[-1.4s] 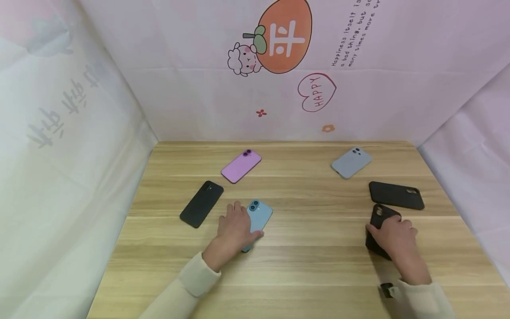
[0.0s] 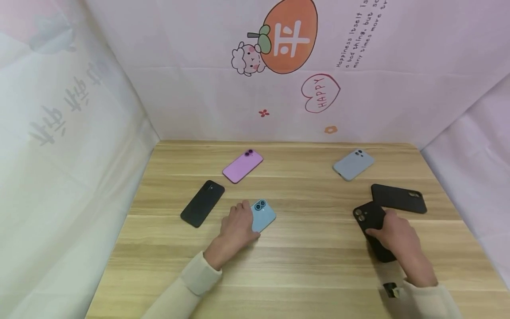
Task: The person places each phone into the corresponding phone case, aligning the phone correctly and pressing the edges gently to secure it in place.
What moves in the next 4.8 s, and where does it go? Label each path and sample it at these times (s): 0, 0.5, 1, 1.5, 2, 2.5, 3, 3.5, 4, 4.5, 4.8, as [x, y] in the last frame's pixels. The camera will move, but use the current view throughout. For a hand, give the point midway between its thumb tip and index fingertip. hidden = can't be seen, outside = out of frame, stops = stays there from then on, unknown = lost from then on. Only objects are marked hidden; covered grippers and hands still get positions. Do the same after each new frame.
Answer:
light blue phone: [255, 223] [255, 224] [254, 223] [255, 216] [259, 213] [267, 215] [270, 216] [273, 226] [273, 234] stops
black phone case: [376, 231] [373, 231] [370, 227] [356, 209] [331, 191] [309, 187] [292, 185] [279, 190] [271, 195] [270, 201] [270, 202]
left hand: [258, 222] [259, 221] [259, 215] [259, 203] [265, 200] [272, 201] [276, 200] [272, 192] [266, 187] [269, 191] [269, 192]
right hand: [383, 223] [376, 222] [369, 222] [360, 204] [334, 183] [311, 178] [293, 176] [280, 179] [273, 183] stops

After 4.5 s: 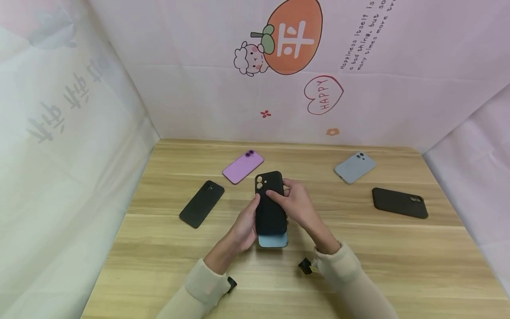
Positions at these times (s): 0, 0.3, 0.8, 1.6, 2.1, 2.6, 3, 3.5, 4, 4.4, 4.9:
light blue phone: [273, 239] [272, 240] [271, 242] [274, 247] [273, 248] [273, 251] hidden hidden hidden hidden hidden
black phone case: [271, 203] [271, 204] [271, 207] [273, 211] [272, 213] [272, 216] [272, 220] [272, 222] [273, 224] stops
left hand: [269, 193] [269, 194] [270, 197] [272, 200] [271, 199] [272, 200] [271, 200] [272, 202] [274, 204] [277, 205] [278, 207]
right hand: [273, 188] [277, 186] [281, 187] [280, 179] [279, 182] [279, 186] [279, 189] [279, 191] [273, 191] stops

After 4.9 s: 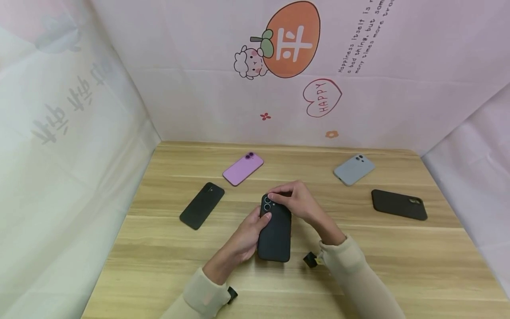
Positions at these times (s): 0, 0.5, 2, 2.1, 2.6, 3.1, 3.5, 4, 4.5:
black phone case: [275, 227] [275, 226] [272, 225] [273, 225] [271, 224] [271, 223] [271, 223] [272, 223] [269, 217]
right hand: [273, 195] [275, 195] [284, 197] [284, 197] [285, 198] [286, 199] [286, 199] [287, 199] [284, 202]

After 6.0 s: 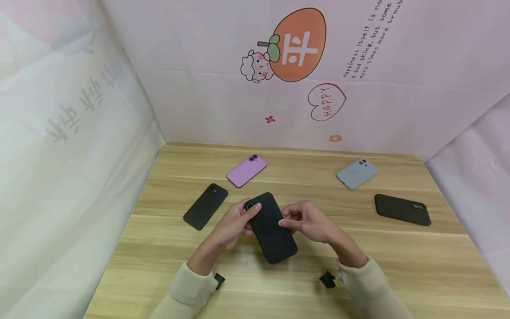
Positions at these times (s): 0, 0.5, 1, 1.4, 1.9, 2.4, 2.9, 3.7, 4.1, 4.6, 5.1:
black phone case: [271, 228] [272, 229] [268, 213] [270, 217] [270, 216] [268, 209] [268, 210] [266, 206] stops
left hand: [267, 206] [269, 208] [259, 196] [263, 200] [264, 202] [260, 198] [261, 199] [257, 195] stops
right hand: [285, 225] [286, 223] [288, 213] [289, 215] [291, 210] [297, 202] [297, 202] [293, 208] [290, 215] [291, 218] [291, 220]

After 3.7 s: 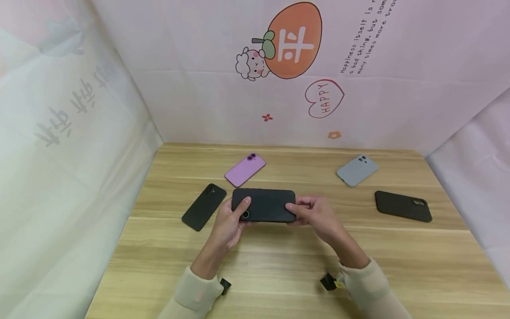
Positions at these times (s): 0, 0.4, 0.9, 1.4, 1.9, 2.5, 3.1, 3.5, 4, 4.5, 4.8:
black phone case: [264, 206] [263, 204] [263, 206] [263, 207] [265, 210] [269, 220] [274, 230] [275, 216] [273, 223] [271, 236] [270, 239]
left hand: [255, 195] [254, 194] [254, 195] [254, 195] [256, 197] [264, 205] [273, 213] [272, 212] [270, 223] [269, 236] [267, 239]
right hand: [291, 208] [288, 214] [289, 218] [290, 220] [290, 225] [289, 220] [285, 227] [288, 219] [288, 225] [287, 234] [285, 235]

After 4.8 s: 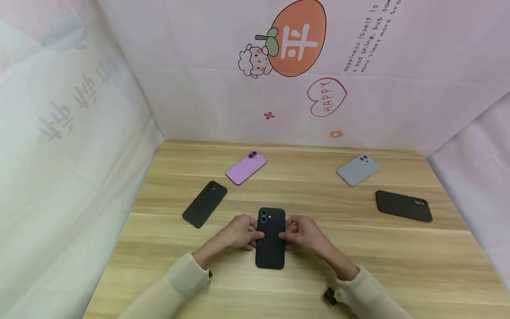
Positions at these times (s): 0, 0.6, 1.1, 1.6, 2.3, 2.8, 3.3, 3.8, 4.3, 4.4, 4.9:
left hand: [268, 237] [267, 235] [266, 234] [266, 228] [230, 200] [207, 204] [208, 208] stops
right hand: [286, 234] [287, 238] [287, 239] [290, 232] [374, 198] [380, 197] [379, 202] [384, 205] [418, 211] [416, 214] [413, 206]

